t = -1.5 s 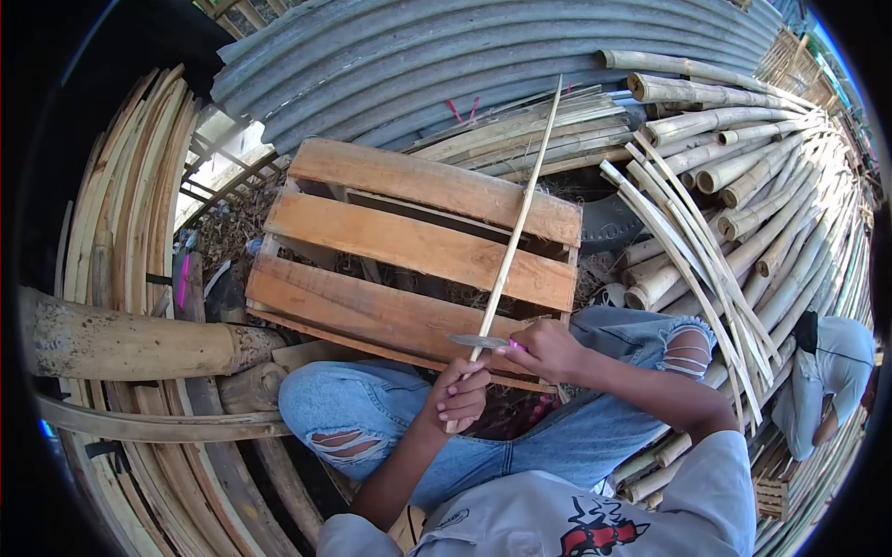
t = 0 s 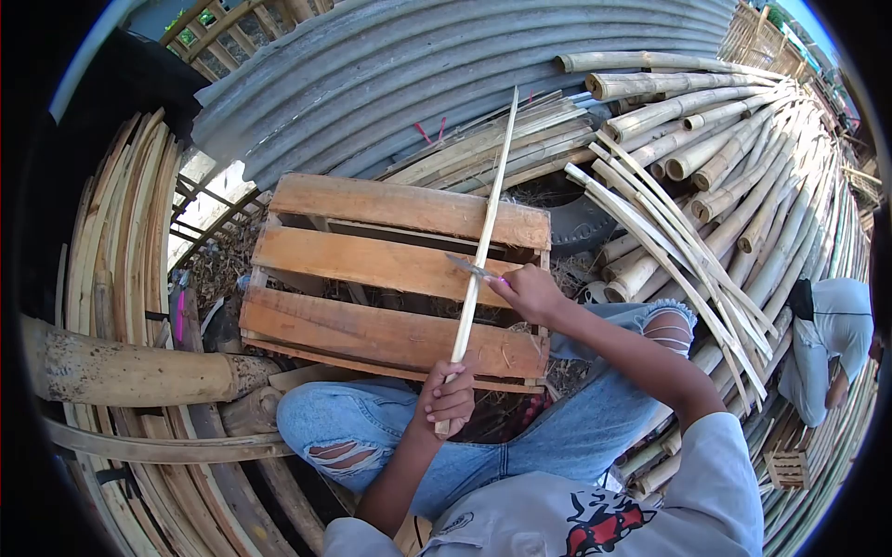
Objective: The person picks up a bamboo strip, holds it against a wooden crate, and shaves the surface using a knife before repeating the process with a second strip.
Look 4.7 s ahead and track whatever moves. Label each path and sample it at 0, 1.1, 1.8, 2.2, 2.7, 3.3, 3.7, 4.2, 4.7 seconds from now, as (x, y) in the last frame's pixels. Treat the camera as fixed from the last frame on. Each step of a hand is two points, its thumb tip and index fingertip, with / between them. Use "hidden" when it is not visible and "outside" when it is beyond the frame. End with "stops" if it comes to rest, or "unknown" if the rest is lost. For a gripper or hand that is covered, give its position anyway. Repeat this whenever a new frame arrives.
knife with pink handle: (482, 273) (490, 273) (480, 286) (475, 290) (476, 295) (495, 239) (479, 270) (476, 317) (479, 327)
left hand: (459, 367)/(452, 372) (458, 376)/(453, 379) (442, 370)/(448, 377) (445, 372)/(448, 380) (446, 377)/(450, 386) (452, 379)/(459, 385) (459, 381)/(460, 388) (455, 381)/(450, 384) (466, 383)/(462, 387)
right hand: (487, 288)/(516, 299) (494, 279)/(513, 293) (481, 294)/(507, 306) (482, 291)/(506, 300) (483, 301)/(510, 304) (499, 250)/(523, 267) (491, 276)/(517, 284) (483, 310)/(512, 315) (481, 320)/(509, 324)

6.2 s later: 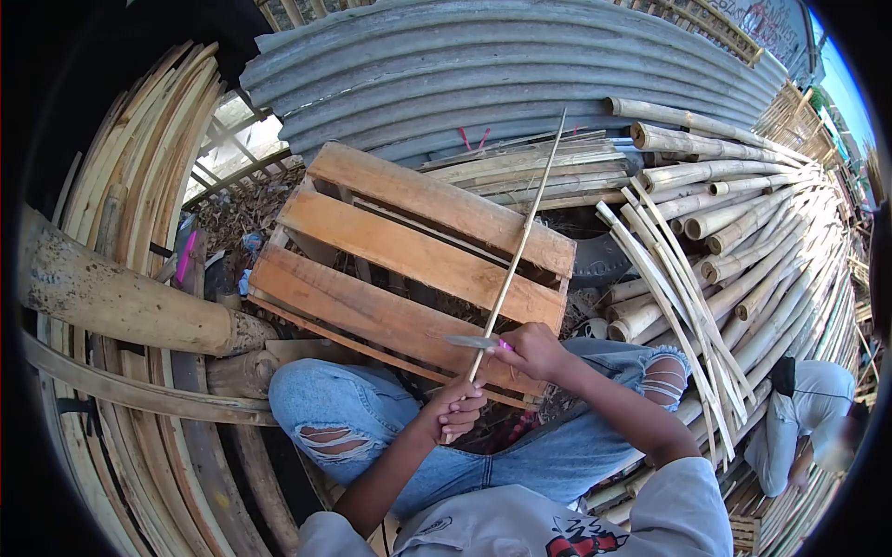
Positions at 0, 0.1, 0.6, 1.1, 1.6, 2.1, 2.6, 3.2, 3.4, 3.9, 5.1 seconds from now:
knife with pink handle: (489, 344) (523, 268) (530, 260) (525, 265) (517, 275) (494, 336) (482, 364) (484, 343) (536, 266) (478, 365) (491, 359)
right hand: (497, 336)/(519, 344) (522, 285)/(542, 306) (528, 274)/(542, 296) (524, 278)/(538, 296) (522, 283)/(537, 301) (501, 328)/(521, 336) (483, 368)/(505, 363) (487, 353)/(509, 346) (534, 285)/(549, 297) (476, 374)/(497, 368) (498, 350)/(521, 356)

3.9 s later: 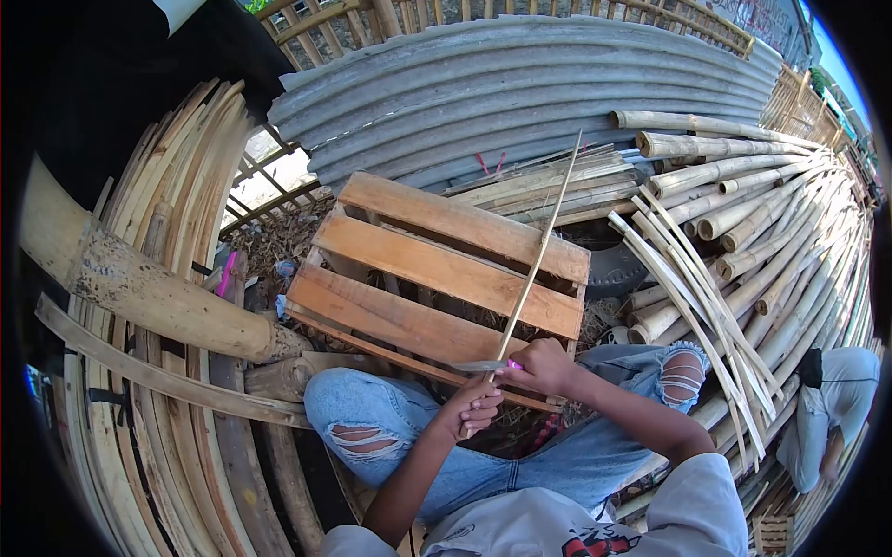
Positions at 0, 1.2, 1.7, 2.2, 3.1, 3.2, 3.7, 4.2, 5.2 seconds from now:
knife with pink handle: (500, 366) (512, 361) (509, 346) (503, 352) (512, 341) (541, 273) (541, 274) (503, 331) (559, 255)
right hand: (498, 373)/(519, 370) (518, 351)/(541, 358) (513, 343)/(538, 348) (512, 338)/(536, 345) (519, 341)/(540, 347) (543, 290)/(562, 310) (542, 284)/(560, 307) (506, 336)/(532, 345) (556, 260)/(569, 290)

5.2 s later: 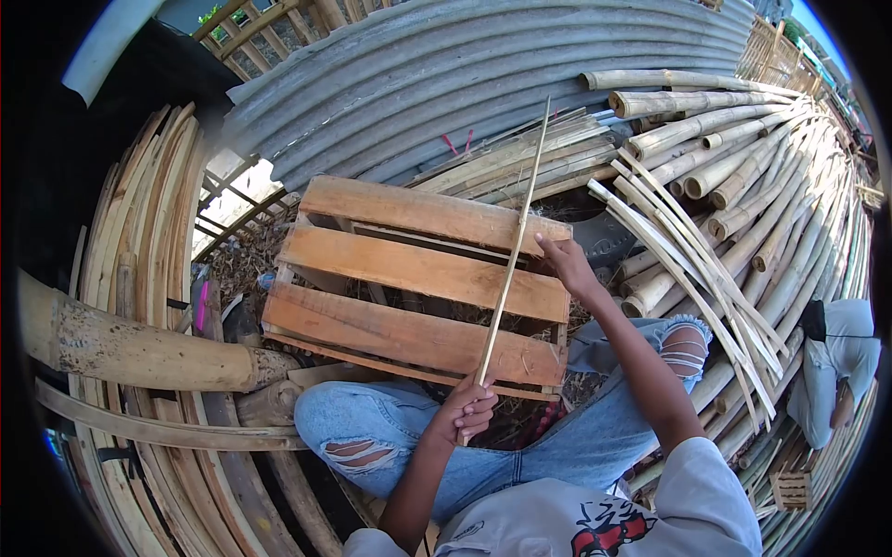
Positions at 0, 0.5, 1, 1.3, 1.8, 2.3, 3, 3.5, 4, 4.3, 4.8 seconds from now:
long thin bamboo strip: (511, 267) (514, 265) (515, 265) (513, 266) (519, 259) (496, 268) (490, 273) (484, 277) (483, 271) (488, 270) (476, 266)
knife with pink handle: (537, 237) (514, 275) (543, 241) (515, 262) (517, 273) (501, 282) (507, 258) (504, 265) (482, 291) (503, 252) (474, 317)
left hand: (489, 392)/(484, 388) (492, 391)/(487, 385) (494, 390)/(488, 385) (492, 385)/(489, 382) (509, 354)/(500, 346) (488, 341)/(486, 344) (493, 347)/(490, 347) (488, 346)/(482, 346) (482, 343)/(479, 344) (490, 348)/(484, 346) (469, 336)/(471, 336)
right hand: (533, 243)/(552, 273) (505, 301)/(517, 302) (534, 258)/(552, 257) (505, 280)/(525, 295) (510, 281)/(521, 286) (509, 287)/(532, 302) (509, 277)/(531, 290) (509, 280)/(532, 294) (492, 292)/(517, 306) (504, 263)/(530, 282) (482, 317)/(502, 326)

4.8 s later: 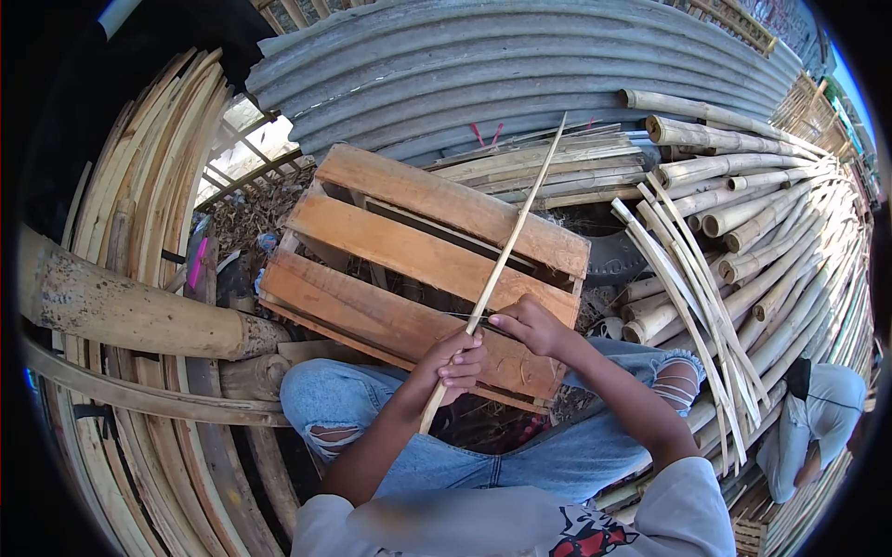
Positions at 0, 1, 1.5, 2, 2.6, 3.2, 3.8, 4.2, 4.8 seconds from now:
long thin bamboo strip: (498, 270) (507, 278) (508, 280) (509, 281) (509, 278) (509, 276) stops
knife with pink handle: (484, 320) (489, 315) (502, 294) (535, 257) (501, 302) (492, 310) (497, 310) (499, 301) (499, 294)
left hand: (478, 341)/(480, 341) (491, 350)/(490, 348) (490, 359)/(486, 357) (495, 358)/(489, 357) (494, 359)/(490, 357) (490, 354)/(490, 353) (497, 361)/(491, 358) (493, 359)/(489, 356) (492, 355)/(490, 352)
right hand: (493, 323)/(510, 333) (495, 325)/(512, 332) (507, 310)/(525, 322) (532, 271)/(547, 292) (511, 302)/(531, 317) (495, 315)/(517, 324) (511, 305)/(531, 318) (517, 291)/(536, 308) (502, 306)/(522, 317)

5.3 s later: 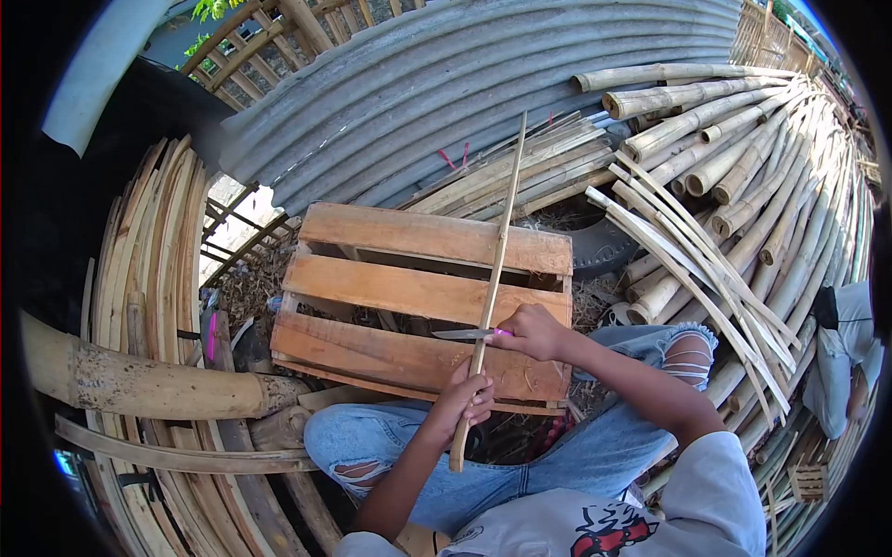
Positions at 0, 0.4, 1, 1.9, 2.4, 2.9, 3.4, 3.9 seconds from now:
knife with pink handle: (482, 334) (522, 259) (492, 302) (497, 302) (522, 255) (506, 264) (505, 269) (515, 255)
right hand: (486, 338)/(511, 342) (522, 268)/(543, 288) (499, 300)/(523, 313) (497, 307)/(524, 315) (520, 273)/(539, 288) (517, 266)/(539, 281) (510, 277)/(534, 290) (520, 264)/(540, 282)

